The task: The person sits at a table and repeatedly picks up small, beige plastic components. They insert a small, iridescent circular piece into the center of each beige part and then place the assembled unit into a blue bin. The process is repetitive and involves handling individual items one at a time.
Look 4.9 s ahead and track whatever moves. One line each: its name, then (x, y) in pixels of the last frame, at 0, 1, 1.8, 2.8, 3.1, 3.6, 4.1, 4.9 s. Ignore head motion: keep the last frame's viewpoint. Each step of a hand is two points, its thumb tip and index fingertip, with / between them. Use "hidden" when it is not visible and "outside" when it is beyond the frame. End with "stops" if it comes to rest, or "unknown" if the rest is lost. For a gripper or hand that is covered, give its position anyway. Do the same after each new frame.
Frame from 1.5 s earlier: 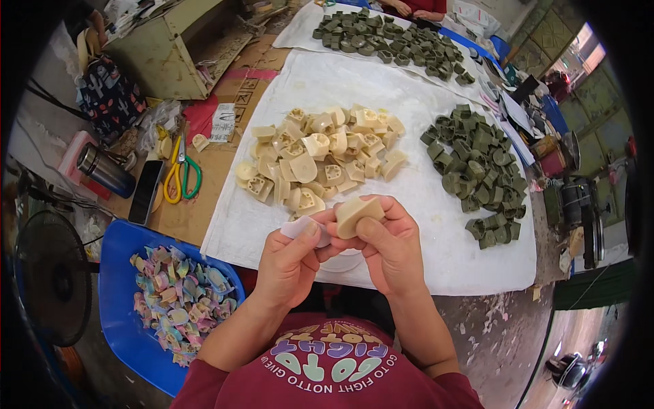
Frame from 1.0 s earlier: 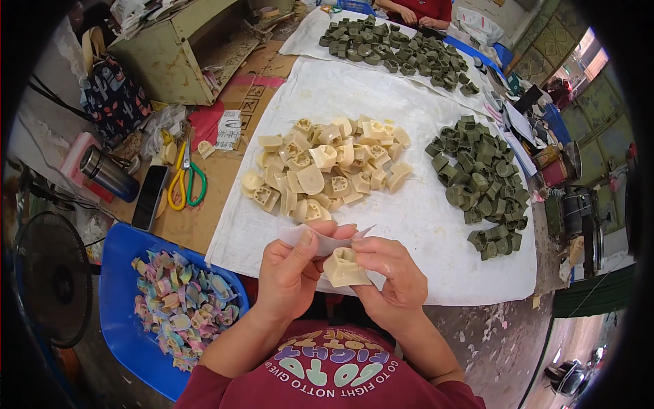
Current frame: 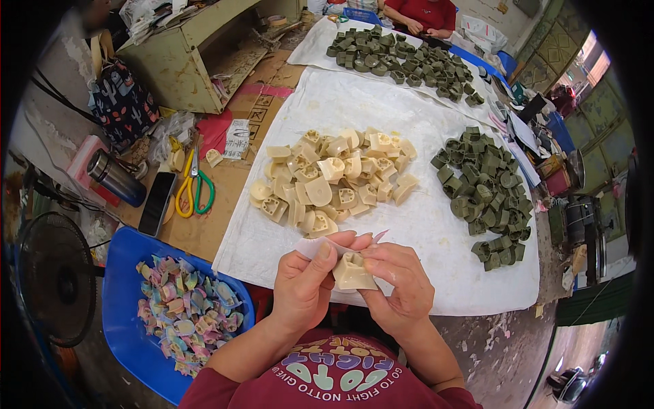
beige plastic heel piece: (354, 273) (357, 257) (364, 260) (363, 290) (364, 278) (357, 259) (350, 270) (344, 262)
pink iridescent wrap strip: (332, 247) (349, 250) (348, 257) (380, 264) (379, 268) (366, 257) (362, 258) (347, 247)
left hand: (327, 244)/(352, 234) (346, 254)/(351, 250) (345, 252)/(359, 239) (350, 297)/(350, 291) (348, 290)/(354, 284) (355, 270)/(353, 262) (350, 263)/(343, 254) (330, 243)/(351, 224)
right hand: (360, 279)/(369, 263) (361, 267)/(368, 259) (356, 266)/(363, 250) (394, 281)/(381, 237) (391, 278)/(378, 261) (366, 264)/(370, 252) (360, 261)/(360, 254) (353, 264)/(352, 233)

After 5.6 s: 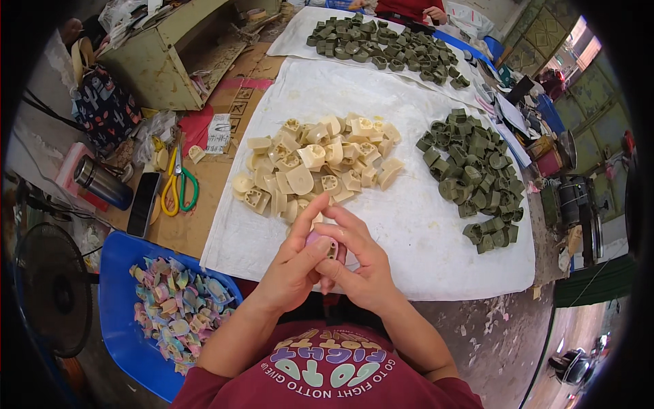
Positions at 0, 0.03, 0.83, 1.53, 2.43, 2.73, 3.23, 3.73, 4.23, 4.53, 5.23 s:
beige plastic heel piece: (326, 248) (327, 247) (321, 271) (327, 232) (212, 246) hidden hidden hidden hidden hidden hidden
pink iridescent wrap strip: (315, 238) (316, 237) (326, 256) (329, 216) (216, 239) hidden hidden hidden hidden hidden hidden
pink iridescent wrap strip: hidden hidden hidden hidden hidden (350, 251) (350, 251) (350, 251) (331, 217) (332, 216) (370, 178)
beige plastic heel piece: (389, 172) (389, 172) (389, 172) (389, 172) (389, 172) (389, 172) (389, 172) (389, 172) (390, 179) (397, 194) (353, 224)
left hand: (321, 244)/(324, 201) (321, 247)/(323, 200) (310, 278)/(330, 243) (339, 240)/(321, 219) (227, 254)/(213, 239) (158, 285)/(134, 267) (327, 269)/(330, 235) (327, 277)/(328, 246) (317, 218)/(326, 207) (303, 211)/(319, 202) (340, 177)/(352, 171)
right hand: (322, 263)/(318, 225) (323, 264)/(319, 226) (338, 261)/(326, 252) (341, 222)/(329, 206) (327, 238)/(337, 208) (362, 248)/(367, 236) (353, 260)/(358, 256) (409, 233)/(410, 232) (388, 190)/(388, 175) (392, 207)/(398, 191) (351, 236)/(355, 209)

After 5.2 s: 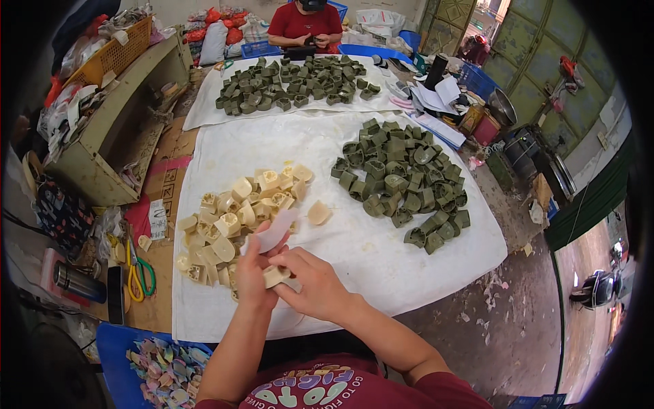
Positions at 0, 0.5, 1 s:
pink iridescent wrap strip: (274, 231) (253, 277) (229, 281)
beige plastic heel piece: (275, 275) (293, 238) (268, 299)
left hand: (255, 236)/(269, 224) (251, 271)/(269, 256) (230, 277)/(246, 264)
right hand: (279, 285)/(272, 261) (288, 257)/(282, 232) (279, 302)/(269, 286)

